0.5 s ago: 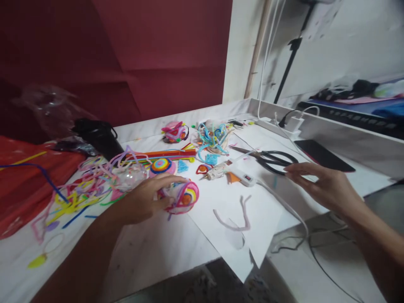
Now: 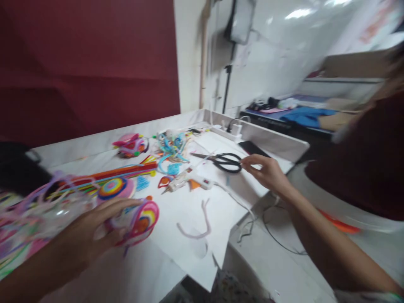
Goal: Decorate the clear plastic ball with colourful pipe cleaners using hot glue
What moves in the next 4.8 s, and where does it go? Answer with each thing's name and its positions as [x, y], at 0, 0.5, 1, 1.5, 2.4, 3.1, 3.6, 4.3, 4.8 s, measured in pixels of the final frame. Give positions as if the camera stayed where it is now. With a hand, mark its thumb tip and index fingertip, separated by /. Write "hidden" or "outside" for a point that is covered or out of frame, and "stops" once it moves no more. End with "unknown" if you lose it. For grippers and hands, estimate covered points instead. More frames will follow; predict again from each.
left hand: [124, 226]/[137, 200] [119, 224]/[133, 200] [128, 228]/[145, 205] [127, 229]/[144, 204] [126, 231]/[141, 207] stops
right hand: [244, 165]/[241, 165] [232, 173]/[226, 176] [197, 190]/[199, 183] [200, 195]/[212, 185] [191, 200]/[200, 197] [190, 202]/[203, 197] [190, 202]/[198, 199] [189, 202]/[197, 200] [189, 202]/[204, 194]

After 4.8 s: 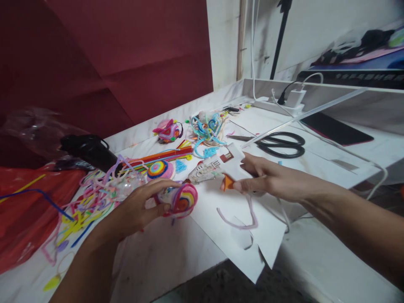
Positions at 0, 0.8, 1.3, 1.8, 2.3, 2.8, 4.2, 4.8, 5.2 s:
white hot glue gun: [221, 165] [225, 166] [250, 159] [245, 167] [241, 168] stops
right hand: [230, 187]/[248, 179] [233, 183]/[250, 176] [257, 173]/[263, 167] [259, 165]/[265, 162] [186, 194]/[181, 187] [186, 190]/[182, 189] [185, 189]/[182, 187] [189, 185]/[184, 181] [188, 187]/[185, 178]

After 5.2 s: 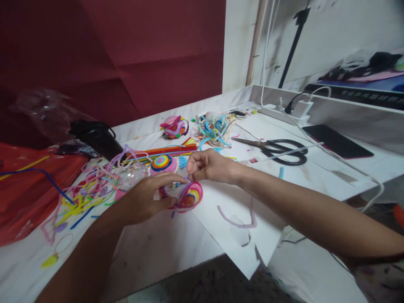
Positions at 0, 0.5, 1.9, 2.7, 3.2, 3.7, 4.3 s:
plastic ball decorated with pipe cleaners: [184, 194] [184, 195] [179, 190] [179, 188] stops
white hot glue gun: [252, 162] [252, 162] [252, 162] [265, 155] [241, 191] [224, 191] [220, 194]
left hand: [173, 198]/[186, 184] [176, 199]/[187, 183] [171, 191]/[178, 165] [179, 189]/[174, 163] [177, 188]/[176, 166] stops
right hand: [192, 181]/[190, 172] [193, 182]/[190, 170] [273, 166]/[271, 166] [270, 175]/[275, 173] [251, 218]/[277, 224] [234, 213]/[226, 203] [230, 219]/[226, 217]

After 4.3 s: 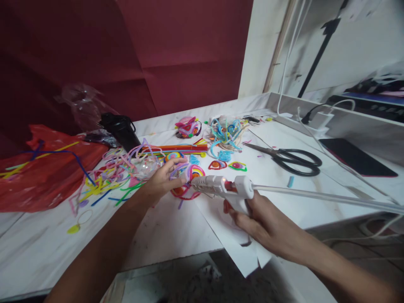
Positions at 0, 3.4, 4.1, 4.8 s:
white hot glue gun: [229, 189] [259, 178] stops
left hand: [189, 179]/[187, 163] [190, 181]/[186, 160] [184, 185]/[185, 162] [185, 185]/[184, 162]
right hand: [235, 212]/[231, 211] [199, 185]/[199, 182] [201, 183]/[200, 178] [201, 182]/[201, 177]

